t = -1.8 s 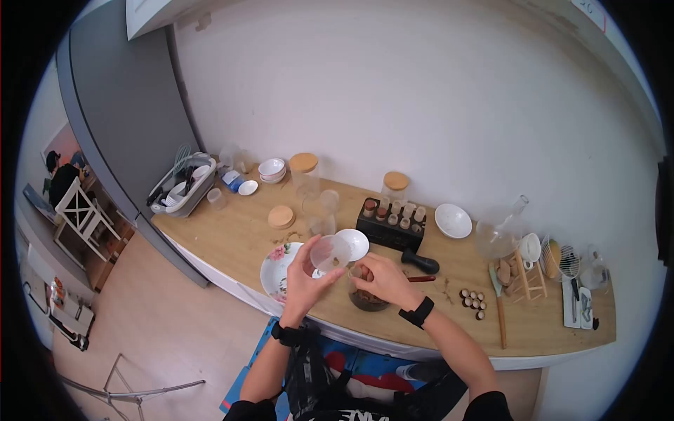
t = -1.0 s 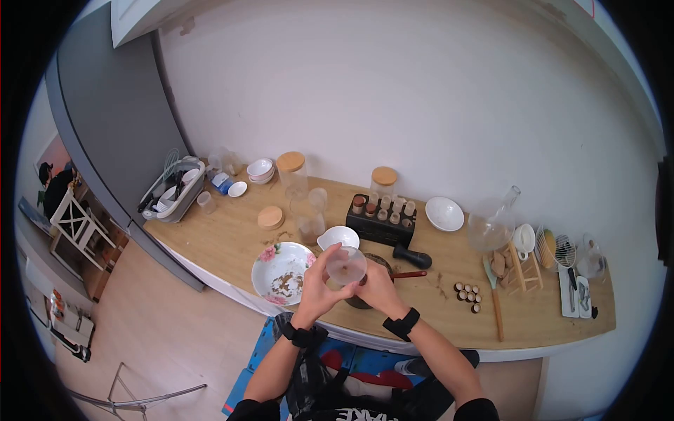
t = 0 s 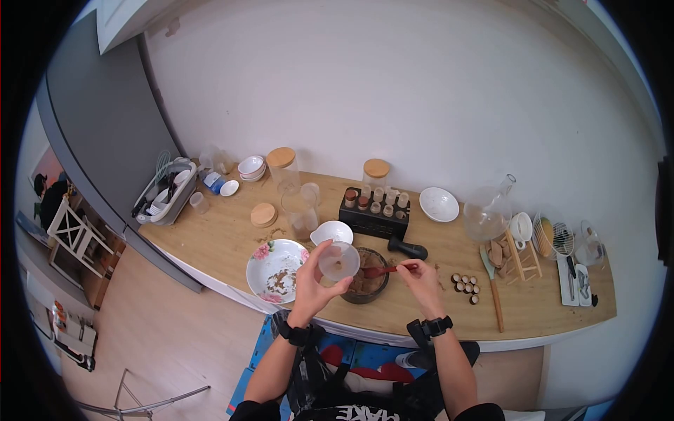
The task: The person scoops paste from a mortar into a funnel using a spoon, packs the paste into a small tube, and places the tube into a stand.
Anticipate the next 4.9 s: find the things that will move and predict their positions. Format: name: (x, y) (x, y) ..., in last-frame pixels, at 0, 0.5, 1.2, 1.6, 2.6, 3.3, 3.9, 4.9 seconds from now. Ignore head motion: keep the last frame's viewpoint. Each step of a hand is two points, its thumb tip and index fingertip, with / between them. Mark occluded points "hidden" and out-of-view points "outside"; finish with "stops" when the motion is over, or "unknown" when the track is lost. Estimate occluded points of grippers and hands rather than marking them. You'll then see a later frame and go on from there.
red spoon: (388, 269) (395, 258) (380, 251) (390, 258) (376, 245) (372, 251) (412, 262) (384, 287)
right hand: (399, 267)/(401, 265) (404, 255)/(405, 252) (380, 241)/(379, 243) (394, 246)/(391, 250) (397, 222)/(390, 225) (384, 239)/(379, 234) (423, 246)/(422, 247) (399, 277)/(396, 279)

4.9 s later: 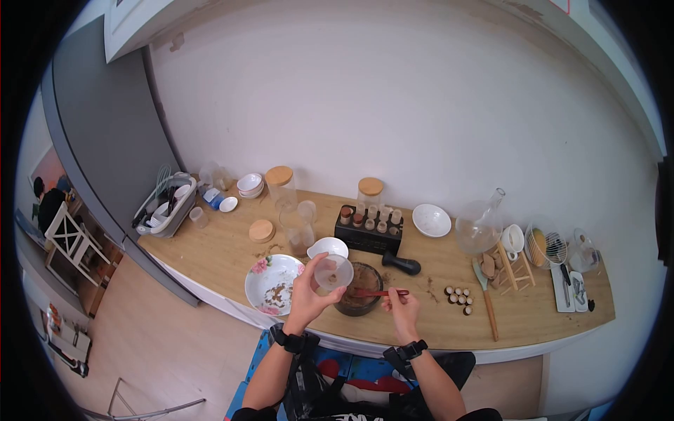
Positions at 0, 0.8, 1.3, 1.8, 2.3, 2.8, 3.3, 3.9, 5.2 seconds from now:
red spoon: (376, 294) (385, 253) (373, 260) (371, 259) (372, 259) (393, 280) (381, 285) (398, 270) (368, 258)
right hand: (392, 289)/(390, 291) (413, 244)/(406, 245) (393, 253)/(389, 252) (389, 256)/(385, 252) (389, 261)/(386, 256) (408, 274)/(406, 275) (396, 280)/(393, 282) (416, 263)/(413, 267) (385, 258)/(381, 254)

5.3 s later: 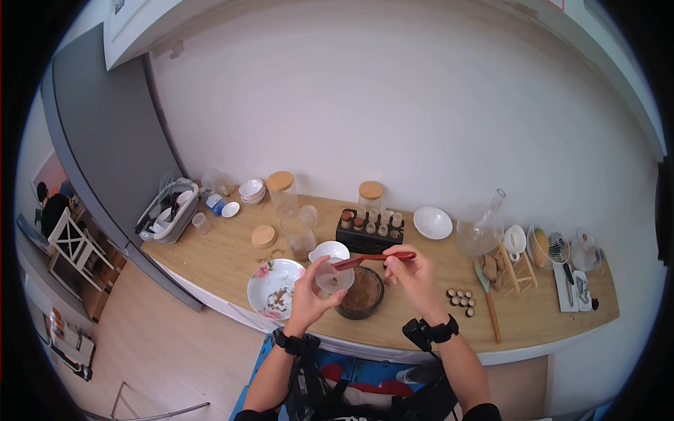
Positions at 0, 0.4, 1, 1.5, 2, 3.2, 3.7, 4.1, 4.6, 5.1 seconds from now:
red spoon: (373, 258) (389, 259) (378, 263) (387, 265) (378, 246) (362, 261) (365, 261) (399, 260) (385, 286) (386, 285)
right hand: (391, 258)/(387, 254) (405, 254)/(402, 253) (387, 255)/(385, 257) (402, 253)/(398, 258) (399, 231)/(392, 235) (372, 262)/(367, 256) (370, 264)/(367, 260) (408, 253)/(405, 255) (394, 279)/(394, 280) (352, 305)/(362, 294)

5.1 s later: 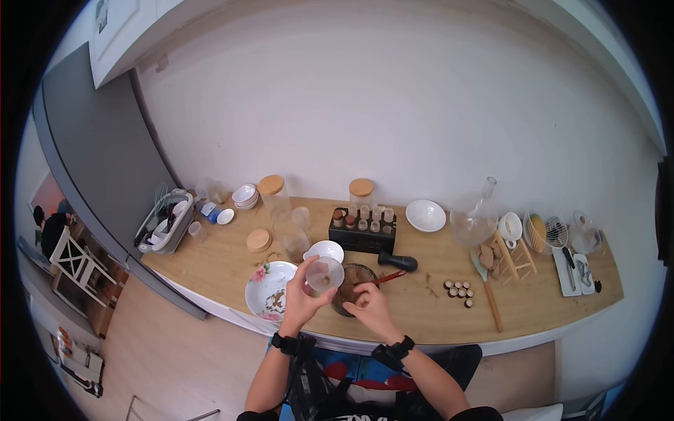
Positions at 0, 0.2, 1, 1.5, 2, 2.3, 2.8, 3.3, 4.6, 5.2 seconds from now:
clear plastic funnel: (324, 276) (324, 276) (288, 270) (283, 292) (283, 296) stops
small glass tube: hidden hidden (333, 284) (335, 280) (337, 279) (341, 260) (341, 250) stops
left hand: (334, 291)/(318, 258) (335, 291)/(316, 258) (299, 277)/(280, 260) (294, 291)/(278, 288) (291, 293)/(277, 289) (282, 290)/(268, 287) (301, 317)/(301, 315) (302, 317)/(302, 315) (306, 316)/(306, 314) (314, 312)/(314, 311)
right hand: (346, 302)/(356, 291) (325, 295)/(331, 280) (324, 290)/(331, 281) (327, 287)/(334, 278) (331, 279)/(338, 272) (337, 257)/(345, 255) (334, 251)/(342, 242) (333, 252)/(342, 244) (333, 244)/(341, 239) (337, 248)/(343, 236)

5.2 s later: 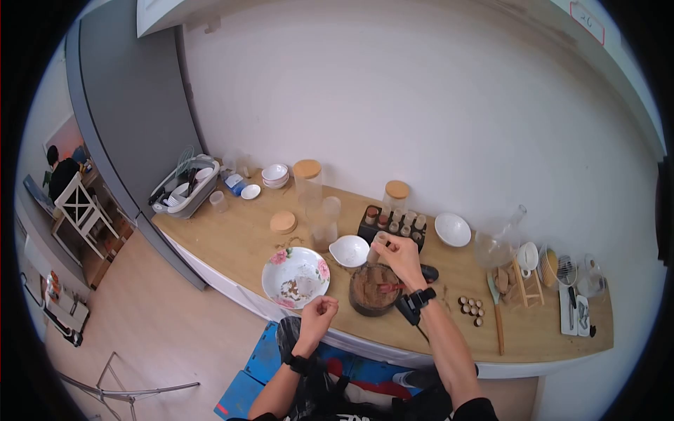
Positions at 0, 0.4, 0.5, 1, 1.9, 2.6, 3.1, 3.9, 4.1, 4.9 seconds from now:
small glass tube: (376, 248) (376, 243) (375, 245) (350, 248) (315, 211) (312, 202) (325, 209) (325, 208) (326, 209) (323, 215)
left hand: (336, 306)/(336, 305) (352, 266)/(361, 263) (356, 257)/(371, 256) (335, 251)/(351, 248) (298, 216)/(305, 215) (312, 197)/(295, 187) (324, 197)/(315, 190) stops
right hand: (376, 246)/(382, 235) (380, 235)/(380, 230) (376, 239)/(378, 237) (456, 255)/(453, 246) (423, 301)/(423, 301) stops

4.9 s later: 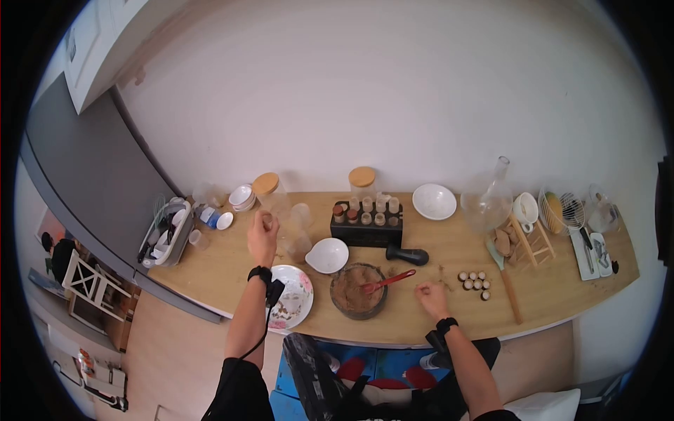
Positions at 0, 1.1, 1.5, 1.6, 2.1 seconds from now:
small glass tube: (283, 230) (333, 251) (392, 207) (397, 211) (393, 216)
left hand: (275, 216)/(266, 212) (306, 258)/(318, 255) (303, 272)/(302, 267) (298, 279)/(298, 275) (292, 288)/(293, 285)
right hand: (417, 289)/(418, 289) (336, 246)/(342, 232) (396, 202)/(400, 195) (400, 204)/(404, 198) (391, 218)/(393, 207)

